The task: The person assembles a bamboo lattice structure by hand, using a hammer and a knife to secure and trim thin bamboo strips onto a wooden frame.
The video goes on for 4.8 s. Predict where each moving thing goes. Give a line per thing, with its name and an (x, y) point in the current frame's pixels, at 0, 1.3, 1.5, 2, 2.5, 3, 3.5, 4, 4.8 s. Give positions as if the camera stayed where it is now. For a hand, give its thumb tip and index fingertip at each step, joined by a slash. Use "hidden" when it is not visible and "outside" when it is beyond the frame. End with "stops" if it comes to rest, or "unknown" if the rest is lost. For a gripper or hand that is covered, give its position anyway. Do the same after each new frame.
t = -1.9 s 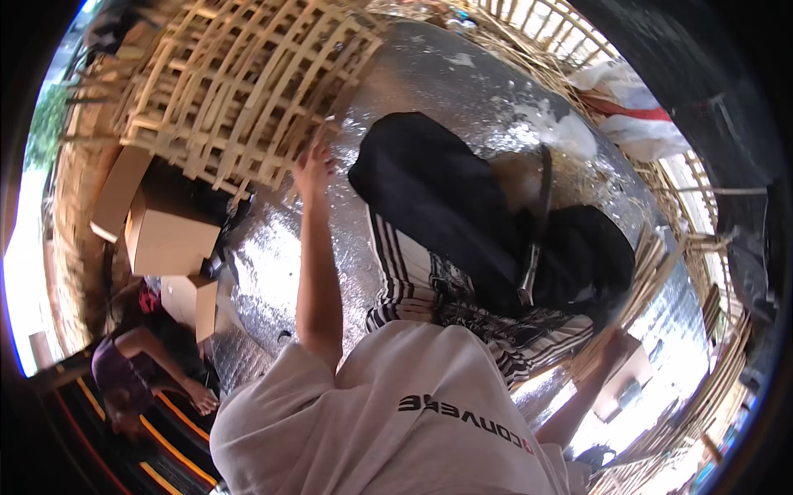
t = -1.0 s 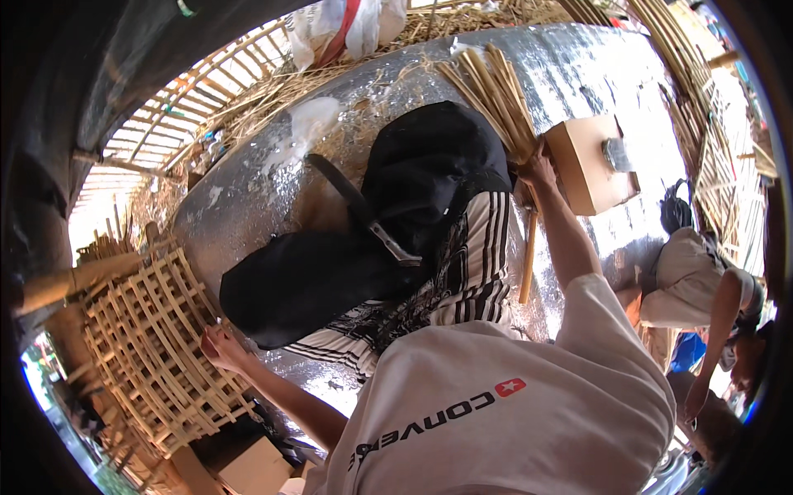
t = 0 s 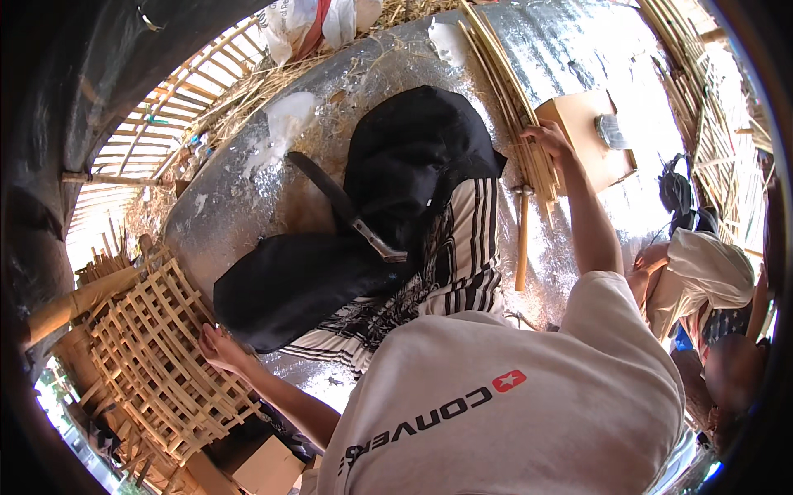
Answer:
bundle of bamboo strips: (515, 109) (477, 128) stops
bundle of bamboo strips: hidden (399, 155) (348, 177) (331, 186) (332, 186) (262, 167) (268, 160) (282, 157) (274, 173)
left hand: (202, 325)/(205, 327) (387, 152)/(399, 155) (327, 149)/(350, 154) (301, 166)/(329, 173) (314, 170)/(326, 187) (261, 176)/(295, 164) (265, 167)/(301, 158) (276, 154)/(304, 149) (260, 165)/(282, 169)
right hand: (520, 132)/(521, 129) (418, 211)/(411, 217) (366, 222)/(372, 225) (347, 214)/(352, 226) (349, 216)/(357, 231) (346, 243)/(359, 243) (353, 235)/(351, 229) (353, 230)/(357, 230) (346, 222)/(341, 212)

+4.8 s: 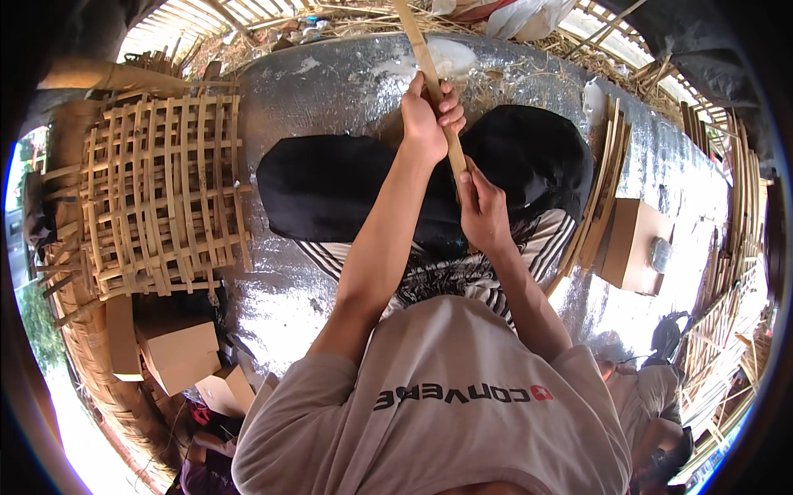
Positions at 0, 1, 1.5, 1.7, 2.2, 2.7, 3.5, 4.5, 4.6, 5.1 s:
bundle of bamboo strips: (434, 89) (433, 88) (402, 123) (421, 134) (445, 150) (441, 151) (410, 114) (419, 111) (423, 106) (540, 146)
left hand: (422, 73)/(444, 91) (432, 78)/(440, 109) (374, 70)/(397, 90) (394, 75)/(415, 97) (411, 88)/(427, 99) (410, 89)/(434, 107) (411, 101)/(419, 124) (417, 81)/(433, 106) (423, 83)/(438, 107) (554, 124)/(547, 145)
right hand: (463, 173)/(459, 162) (583, 217)/(586, 224) (602, 218)/(603, 217) (591, 190)/(588, 179) (443, 162)/(445, 151) (440, 170)/(442, 154) (592, 215)/(589, 219) (450, 187)/(436, 189) (450, 194)/(438, 207) (511, 207)/(499, 220)

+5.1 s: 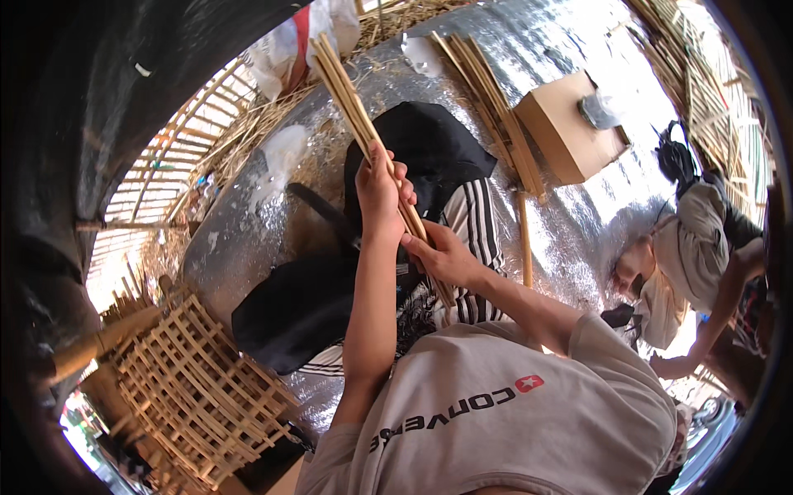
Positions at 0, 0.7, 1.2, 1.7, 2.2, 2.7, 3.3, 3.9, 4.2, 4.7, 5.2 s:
bundle of bamboo strips: (498, 111) (493, 100) (475, 98) (407, 116) (272, 202) (266, 205) (281, 197) stops
bundle of bamboo strips: (382, 167) (432, 150) (412, 159) (304, 248) (306, 225) (297, 237) (238, 278) (224, 277) (229, 277) (164, 293) (182, 287)
thin bamboo strip: hidden hidden hidden hidden hidden hidden (294, 217) (283, 259) (278, 241) (303, 167) (302, 145)
left hand: (371, 141)/(388, 158) (434, 123)/(436, 139) (410, 127)/(413, 140) (269, 229)/(279, 234) (289, 223)/(295, 209) (279, 226)/(289, 229) (203, 272)/(216, 274) (179, 272)/(191, 273) (180, 273)/(196, 273) (172, 267)/(186, 275) (189, 266)/(189, 269)
right hand: (403, 236)/(410, 250) (500, 157)/(524, 143) (503, 143)/(505, 142) (435, 164)/(435, 156) (326, 178)/(307, 168) (331, 171)/(315, 161) (321, 211)/(328, 232) (307, 233)/(296, 272) (302, 232)/(298, 262) (323, 186)/(323, 197) (325, 209)/(337, 214)

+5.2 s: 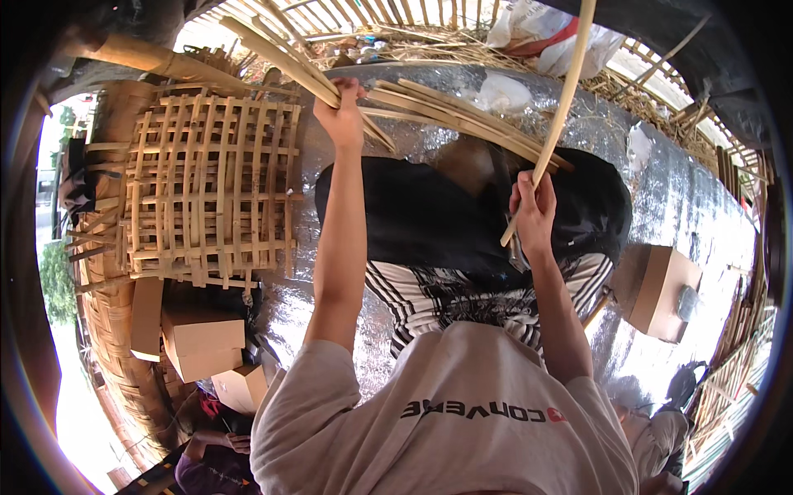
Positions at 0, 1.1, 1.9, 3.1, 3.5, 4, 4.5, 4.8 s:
bundle of bamboo strips: (325, 89) (322, 69) (320, 73) (341, 80) (332, 83) (319, 93) (329, 80) (339, 80)
thin bamboo strip: (560, 118) (341, 61) hidden hidden hidden hidden hidden hidden
thin bamboo strip: hidden hidden hidden hidden hidden (465, 117) (372, 64) hidden
left hand: (352, 81)/(349, 83) (355, 38)/(343, 42) (334, 46)/(329, 53) (358, 63)/(341, 76) (358, 63)/(347, 81) (345, 67)/(334, 97) (375, 53)/(348, 50) (354, 66)/(340, 66)
right hand: (526, 171)/(524, 183) (369, 108)/(371, 99) (504, 146)/(506, 131) (392, 145)/(387, 122) (454, 125)/(453, 103) (484, 128)/(485, 124) (404, 124)/(402, 108) (385, 137)/(386, 118)

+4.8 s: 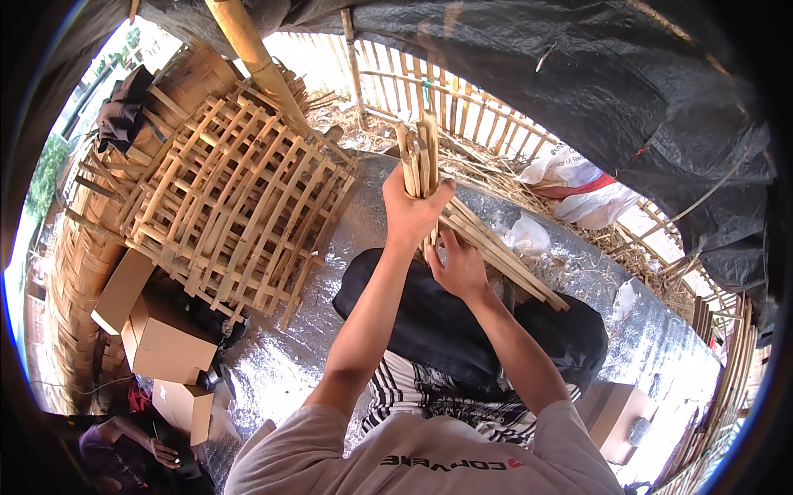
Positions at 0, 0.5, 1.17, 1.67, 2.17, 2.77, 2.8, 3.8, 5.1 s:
bundle of bamboo strips: (423, 183) (416, 160) (422, 152) (416, 161) (412, 159) (417, 162) (418, 164) (424, 156) (427, 160)
left hand: (448, 182)/(435, 175) (437, 159)/(431, 161) (446, 144)/(443, 144) (446, 159)/(436, 153) (450, 149)/(432, 149) (446, 157)/(436, 154) (448, 160)/(438, 156) (452, 146)/(443, 145) (458, 160)/(446, 153)
right hand: (433, 246)/(442, 230) (426, 239)/(436, 218) (428, 223)/(435, 206) (493, 267)/(495, 253) (482, 216)/(487, 212) (435, 220)/(435, 202) (435, 221)/(435, 203) (506, 264)/(507, 251) (438, 225)/(447, 221)

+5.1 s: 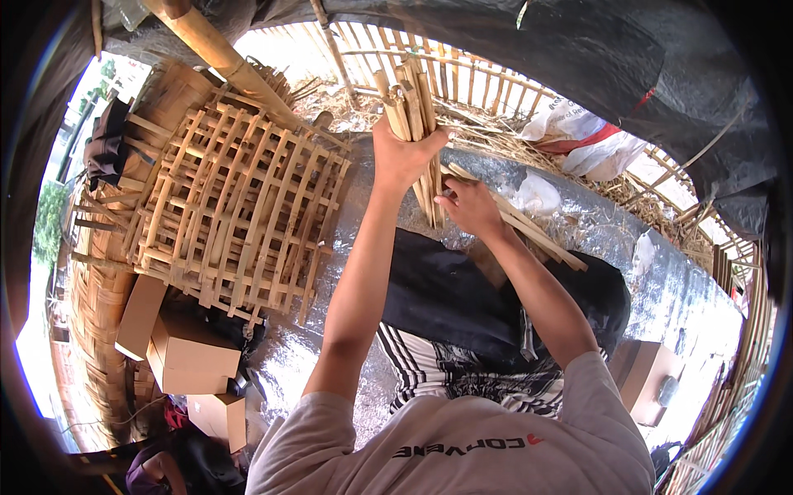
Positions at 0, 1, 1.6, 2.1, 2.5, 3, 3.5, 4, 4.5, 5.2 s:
bundle of bamboo strips: (415, 134) (399, 134) (408, 137) (403, 137) (404, 139) (406, 138) (399, 132) (403, 139) (400, 139) (390, 140)
thin bamboo strip: hidden hidden hidden (506, 208) (508, 205) (433, 130) (406, 121) hidden hidden hidden
thin bamboo strip: hidden hidden hidden hidden (514, 218) (514, 218) (514, 218) (514, 218) (506, 198) (429, 163)
left hand: (446, 129)/(431, 123) (441, 125)/(420, 115) (451, 136)/(428, 123) (431, 143)/(422, 132) (432, 145)/(422, 133) (442, 150)/(424, 124) (446, 147)/(429, 123) (436, 141)/(418, 131) (435, 145)/(420, 135) (437, 157)/(424, 129)
right hand: (439, 198)/(448, 192) (495, 172)/(497, 161) (438, 194)/(441, 187) (499, 212)/(504, 193) (513, 212)/(515, 210) (441, 189)/(447, 166) (431, 198)/(435, 174) (462, 189)/(476, 177) (508, 218)/(507, 208) (447, 200)/(446, 190)

